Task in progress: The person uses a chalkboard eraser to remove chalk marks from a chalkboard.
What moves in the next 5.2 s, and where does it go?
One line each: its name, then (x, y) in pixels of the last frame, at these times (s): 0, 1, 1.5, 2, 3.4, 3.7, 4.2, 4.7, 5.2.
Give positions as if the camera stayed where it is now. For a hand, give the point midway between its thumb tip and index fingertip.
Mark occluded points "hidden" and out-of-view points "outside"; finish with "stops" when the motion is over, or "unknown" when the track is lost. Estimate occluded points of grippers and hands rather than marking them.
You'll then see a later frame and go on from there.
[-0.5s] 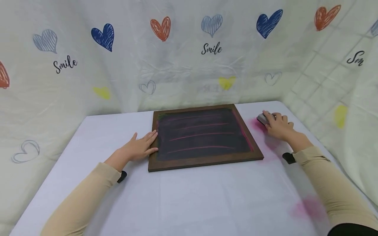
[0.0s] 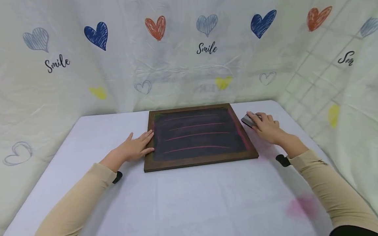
gray chalkboard eraser: (250, 121) (235, 139) (233, 142) (228, 143) (199, 145) (187, 146) (169, 148) (163, 151) (189, 145)
right hand: (255, 119) (239, 140) (238, 144) (233, 144) (202, 147) (190, 148) (171, 151) (166, 154) (192, 148)

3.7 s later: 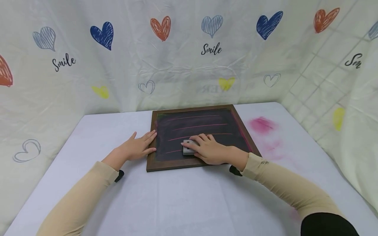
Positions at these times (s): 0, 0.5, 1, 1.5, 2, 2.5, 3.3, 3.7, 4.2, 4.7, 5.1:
gray chalkboard eraser: (190, 147) (172, 149) (166, 151) (192, 146) (224, 141) (231, 141) (190, 145) (167, 151) (170, 151) (206, 144) (230, 140)
right hand: (193, 149) (174, 151) (169, 154) (195, 148) (228, 143) (234, 143) (193, 148) (169, 155) (173, 154) (210, 147) (233, 142)

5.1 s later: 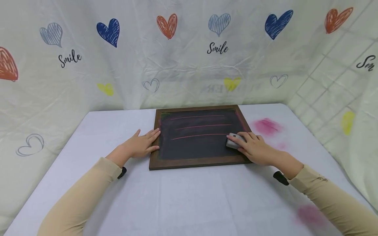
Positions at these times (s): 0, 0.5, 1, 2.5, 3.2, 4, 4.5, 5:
gray chalkboard eraser: (235, 141) (225, 140) (190, 144) (225, 140) (243, 131) (227, 132) (209, 132) (185, 133)
right hand: (237, 143) (228, 143) (192, 148) (228, 142) (245, 132) (229, 133) (212, 134) (186, 136)

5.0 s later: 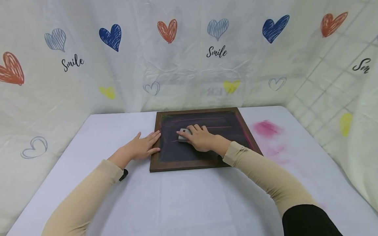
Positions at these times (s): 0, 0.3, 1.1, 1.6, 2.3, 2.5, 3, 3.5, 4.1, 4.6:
gray chalkboard eraser: (185, 135) (173, 138) (189, 135) (222, 133) (216, 130) (196, 133) (178, 142) (212, 134) (220, 130) (188, 135)
right hand: (186, 137) (174, 140) (192, 137) (225, 135) (217, 131) (198, 136) (181, 145) (215, 137) (222, 133) (190, 138)

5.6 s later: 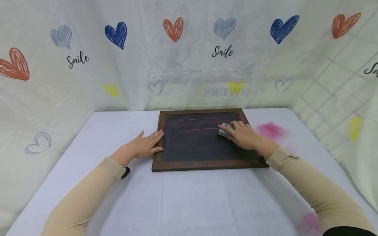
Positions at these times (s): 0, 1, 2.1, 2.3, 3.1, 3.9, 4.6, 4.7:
gray chalkboard eraser: (226, 130) (194, 141) (232, 123) (232, 123) (202, 125) (175, 133) (222, 123) (227, 122)
right hand: (228, 132) (196, 143) (236, 122) (237, 121) (205, 123) (177, 135) (226, 122) (230, 120)

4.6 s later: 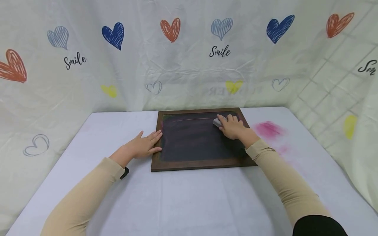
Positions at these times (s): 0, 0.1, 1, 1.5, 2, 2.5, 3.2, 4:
gray chalkboard eraser: (220, 123) (225, 121) (168, 135) (211, 124) (219, 123) (182, 150) (225, 121) (185, 142)
right hand: (223, 121) (228, 120) (170, 135) (214, 122) (223, 122) (185, 152) (229, 120) (188, 144)

